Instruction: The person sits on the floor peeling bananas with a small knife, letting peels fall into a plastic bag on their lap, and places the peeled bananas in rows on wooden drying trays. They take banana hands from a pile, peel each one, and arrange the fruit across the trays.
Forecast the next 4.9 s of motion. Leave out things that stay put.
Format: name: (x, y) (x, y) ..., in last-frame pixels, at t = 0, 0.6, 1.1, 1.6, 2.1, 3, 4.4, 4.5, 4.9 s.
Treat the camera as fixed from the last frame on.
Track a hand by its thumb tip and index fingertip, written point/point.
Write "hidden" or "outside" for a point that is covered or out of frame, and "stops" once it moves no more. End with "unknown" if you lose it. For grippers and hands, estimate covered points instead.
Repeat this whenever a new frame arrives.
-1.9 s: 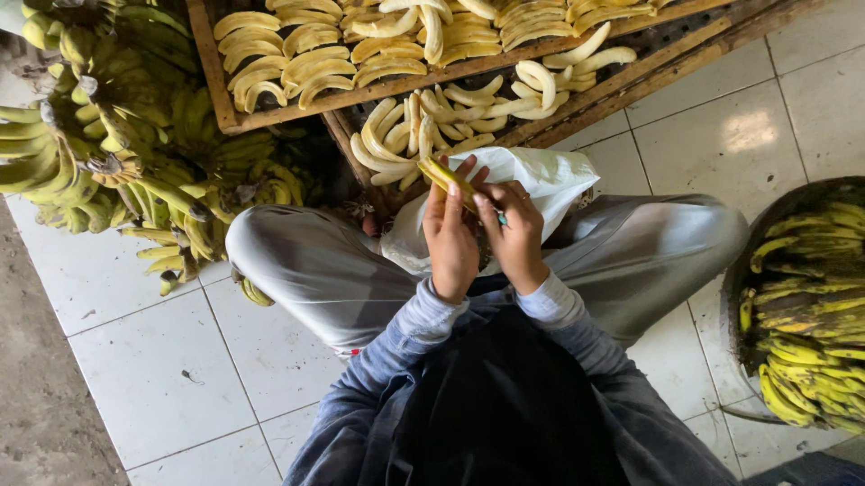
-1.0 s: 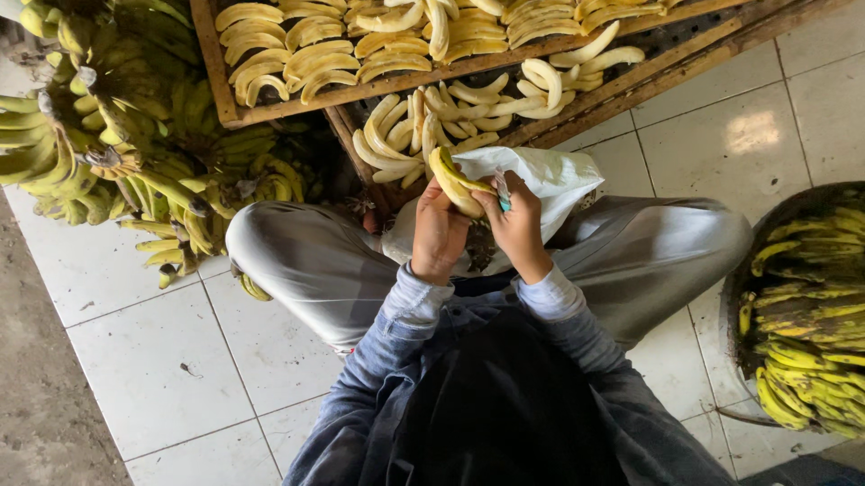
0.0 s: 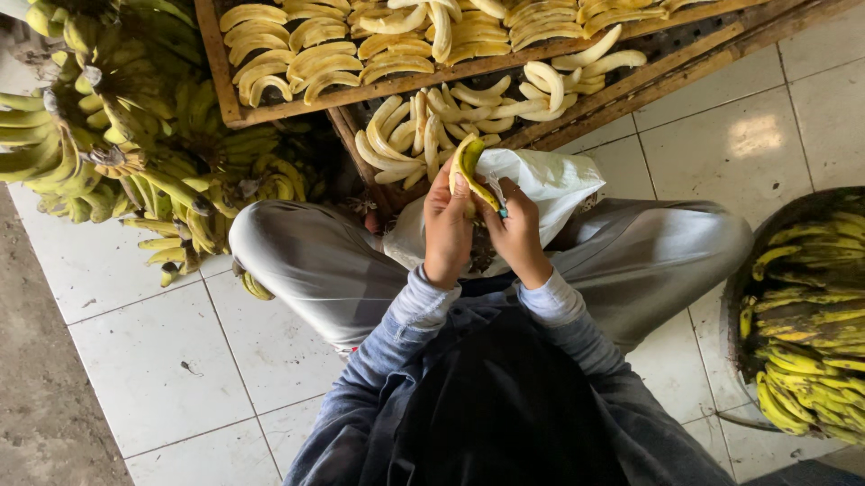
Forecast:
small knife with teal handle: (500, 208) (525, 192) (541, 221) (482, 248) (471, 250) hidden outside outside outside
small banana: (466, 170) (448, 177) (434, 174) (430, 193) (426, 196) (403, 184) hidden hidden hidden
banana half slice: hidden hidden hidden hidden hidden hidden outside (231, 1) (253, 2)
banana peel: hidden (490, 184) (509, 211) (495, 218) (495, 218) hidden hidden hidden hidden
left hand: (460, 177)/(467, 153) (472, 192)/(457, 144) (426, 170)/(414, 144) (386, 176)/(401, 161) (380, 174)/(397, 154) (361, 146)/(379, 130) (179, 69)/(179, 49) (182, 68)/(183, 49) (191, 66)/(193, 46)
right hand: (480, 193)/(489, 185) (504, 189)/(500, 198) (515, 214)/(523, 222) (490, 250)/(475, 216) (480, 259)/(473, 225) (425, 184)/(400, 152) outside outside outside

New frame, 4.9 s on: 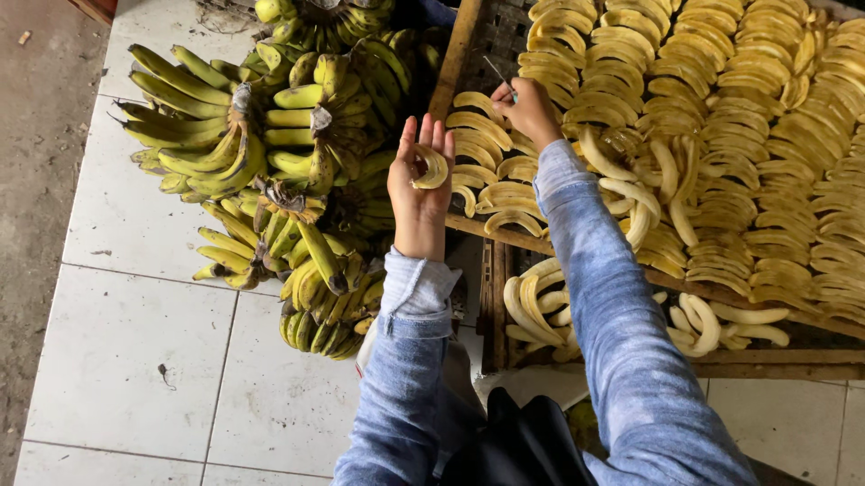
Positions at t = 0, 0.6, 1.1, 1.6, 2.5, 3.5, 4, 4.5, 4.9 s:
small knife with teal handle: (506, 84) (497, 103) (494, 58) (559, 118) hidden hidden hidden hidden hidden
banana half slice: (435, 169) (462, 105) (477, 77) (489, 90) hidden hidden hidden hidden hidden
small banana: hidden hidden hidden hidden hidden hidden (619, 416) (604, 401) (606, 389)
white plastic bag: (534, 389) (534, 389) (534, 389) (534, 389) (623, 414) (689, 470) stops
left hand: (403, 138)/(412, 118) (425, 119)/(411, 113) (427, 123)/(416, 112) (467, 120)/(468, 107) (571, 421)/(575, 384) (597, 426)/(624, 401) (607, 420)/(629, 405) (601, 406)/(609, 388) (618, 398)/(606, 374)
right hand: (481, 95)/(485, 88) (469, 114)/(470, 115) (468, 63)/(473, 59) (532, 106)/(532, 99) (626, 425)/(631, 422) (631, 450)/(648, 439) (592, 435)/(624, 407) (575, 411)/(589, 399) (615, 436)/(643, 420)

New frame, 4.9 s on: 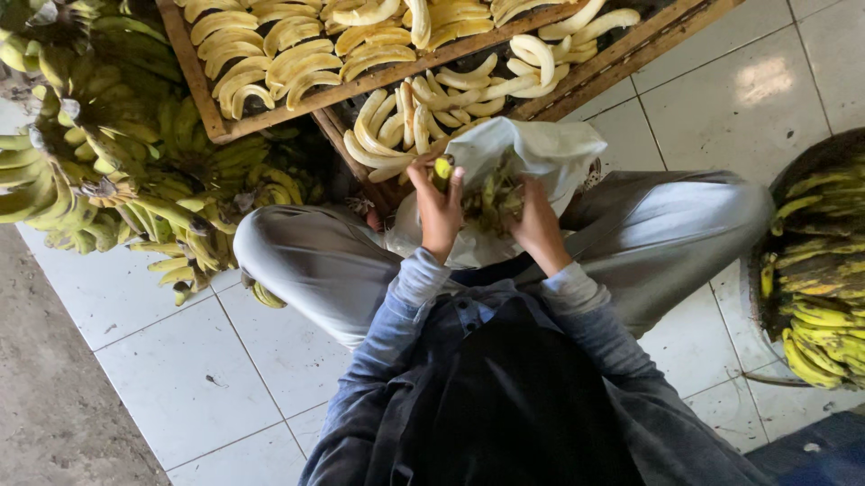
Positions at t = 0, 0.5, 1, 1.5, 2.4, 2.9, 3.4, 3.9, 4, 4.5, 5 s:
small knife with teal handle: hidden (499, 191) (492, 194) (514, 221) (547, 189) (513, 206) (520, 203) (534, 190) (536, 189) (580, 185) (497, 204)
small banana: (443, 169) (485, 182) (474, 200) (418, 235) (471, 221) (455, 184) (464, 182) (473, 166) (474, 167) (444, 168) (430, 178)
banana peel: hidden hidden hidden hidden hidden hidden hidden (490, 184) (494, 187) (526, 185) hidden
left hand: (458, 169)/(435, 157) (493, 198)/(479, 171) (483, 202)/(468, 188) (444, 235)/(406, 214) (481, 231)/(467, 213) (425, 182)/(423, 147) (480, 191)/(436, 140) (474, 184)/(465, 145) (473, 185)/(469, 145) (434, 175)/(427, 133) (424, 171)/(421, 145)
right hand: (500, 204)/(512, 176) (503, 198)/(510, 166) (495, 202)/(496, 182) (506, 192)/(502, 208) (528, 175)/(524, 178) (486, 206)/(493, 189) (499, 188)/(504, 184) (513, 176)/(508, 186) (518, 172)/(514, 190) (555, 172)/(550, 184) (463, 205)/(462, 188)

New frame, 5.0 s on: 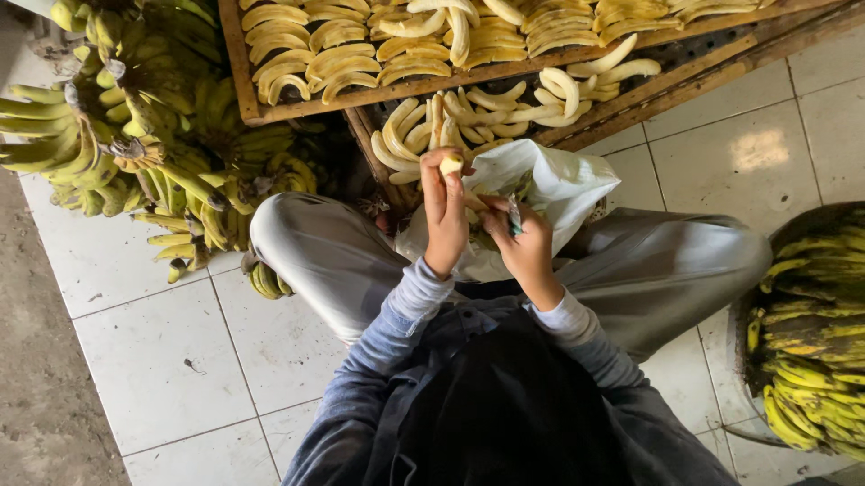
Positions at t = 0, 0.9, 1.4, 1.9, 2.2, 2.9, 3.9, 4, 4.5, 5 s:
small knife with teal handle: (515, 216) (468, 239) (434, 141) (397, 34) outside outside outside outside outside outside
small banana: (457, 181) (412, 189) (420, 196) (408, 165) (374, 70) hidden hidden hidden hidden hidden
banana half slice: hidden hidden hidden hidden hidden (258, 71) (282, 58) (279, 57) outside outside
left hand: (453, 172)/(453, 149) (359, 169)/(378, 159) (362, 161)/(381, 150) (374, 121)/(394, 111) (353, 24)/(376, 3) (217, 70)/(218, 43) (238, 34)/(241, 31) (235, 37)/(239, 31) (189, 26)/(208, 37) (204, 29)/(208, 37)
right hand: (483, 212)/(483, 196) (479, 239)/(466, 212) (457, 211)/(439, 179) (411, 136)/(387, 104) (377, 14)/outside outside outside outside outside outside

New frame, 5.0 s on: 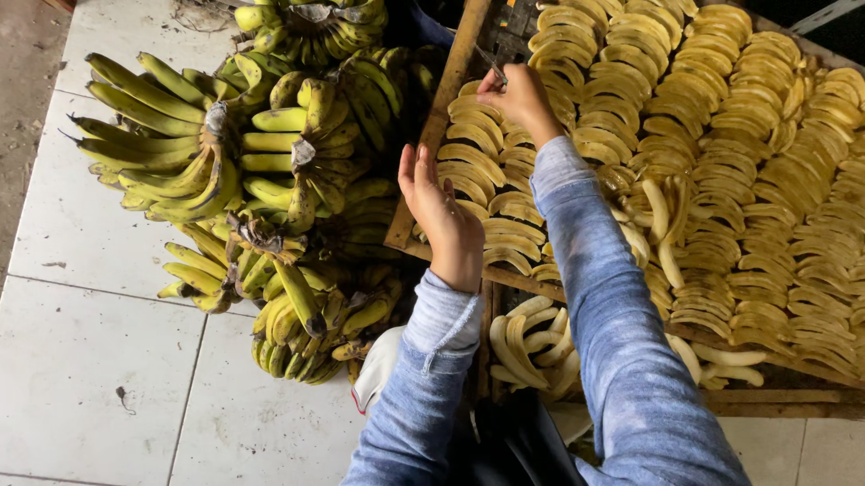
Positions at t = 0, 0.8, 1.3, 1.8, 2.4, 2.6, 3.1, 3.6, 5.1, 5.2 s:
small knife with teal handle: (495, 69) (681, 277) (668, 382) outside (642, 481) (629, 476) outside outside outside outside
small yellow-green banana: hidden hidden hidden hidden (603, 444) (600, 439) (623, 470) outside outside outside
left hand: (420, 155)/(407, 146) (608, 249)/(616, 210) (657, 340)/(664, 328) (577, 485)/(584, 445) (576, 453)/(570, 420) (577, 449)/(575, 415) (563, 457)/(579, 429) (570, 466)/(590, 462) outside outside
right hand: (465, 91)/(474, 84) (674, 291)/(680, 292) (617, 446)/(621, 436) outside/(611, 470) (607, 465)/(613, 452) (603, 459)/(607, 445) (623, 483)/(638, 464) outside/(657, 476) outside outside

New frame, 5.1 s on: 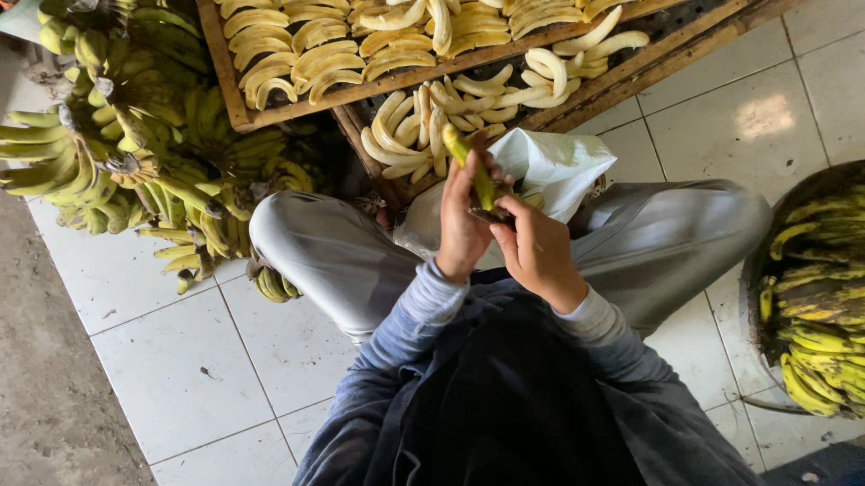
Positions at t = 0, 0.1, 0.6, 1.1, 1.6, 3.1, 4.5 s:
small knife with teal handle: (495, 216) (485, 221) (522, 186) (548, 193) (533, 192) (508, 196) (519, 189)
small yellow-green banana: (472, 167) (493, 169) (474, 177) (494, 188) (484, 183) (400, 168) (465, 161)
left hand: (471, 159)/(483, 144) (485, 166)/(504, 146) (476, 178)/(476, 152) (491, 196)/(491, 173) (482, 189)/(479, 169) (383, 177)/(379, 146) (472, 178)/(465, 159)
right hand: (494, 225)/(502, 198) (485, 229)/(489, 205) (523, 195)/(528, 163) (511, 189)/(509, 172) (502, 179)/(498, 170) (499, 198)/(511, 198) (502, 168)/(497, 172)

